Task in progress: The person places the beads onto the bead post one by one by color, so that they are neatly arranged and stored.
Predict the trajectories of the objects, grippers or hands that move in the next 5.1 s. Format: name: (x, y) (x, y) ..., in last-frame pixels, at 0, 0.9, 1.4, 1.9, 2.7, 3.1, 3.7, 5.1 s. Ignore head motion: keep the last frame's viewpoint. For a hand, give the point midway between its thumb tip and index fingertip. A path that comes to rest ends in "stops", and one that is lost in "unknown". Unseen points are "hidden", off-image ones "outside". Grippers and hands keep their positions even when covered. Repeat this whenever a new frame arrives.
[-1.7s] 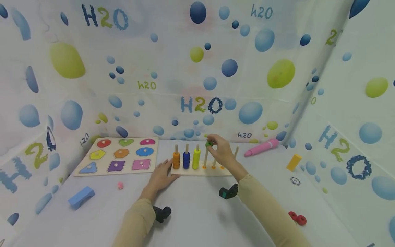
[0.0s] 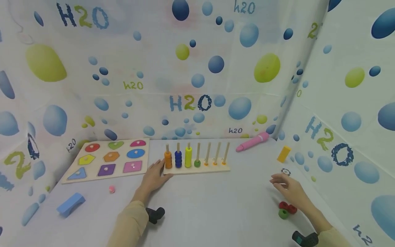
green bead: (283, 214) (281, 212) (275, 213) (238, 187) (201, 142) (198, 147) (197, 159) (197, 159)
right hand: (267, 180) (278, 212) (269, 209) (233, 184) (195, 140) (195, 140) (204, 149) (277, 203)

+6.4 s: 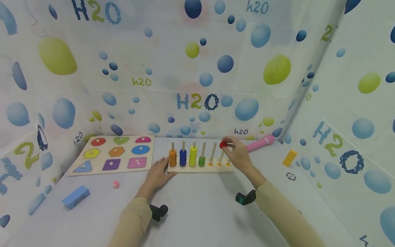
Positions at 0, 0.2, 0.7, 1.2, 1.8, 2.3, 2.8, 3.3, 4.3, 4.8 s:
red bead: (223, 145) (219, 141) (217, 140) (211, 162) stops
red bead: (297, 214) (297, 214) (297, 214) (297, 214) hidden hidden (301, 218) (296, 212) (225, 148) (217, 141)
right hand: (218, 143) (213, 140) (211, 138) (221, 142) (254, 175) (275, 202) (295, 218) (288, 210) (219, 147) (211, 140)

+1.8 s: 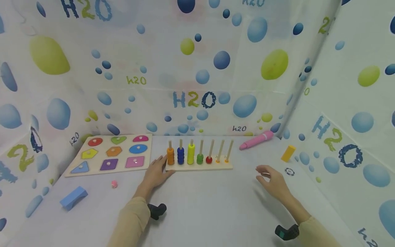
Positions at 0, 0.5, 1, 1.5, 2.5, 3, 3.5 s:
red bead: hidden hidden (299, 214) (295, 208) (222, 145) (214, 139) (209, 157)
right hand: (252, 172) (274, 199) (294, 214) (287, 207) (217, 145) (208, 137) (211, 136)

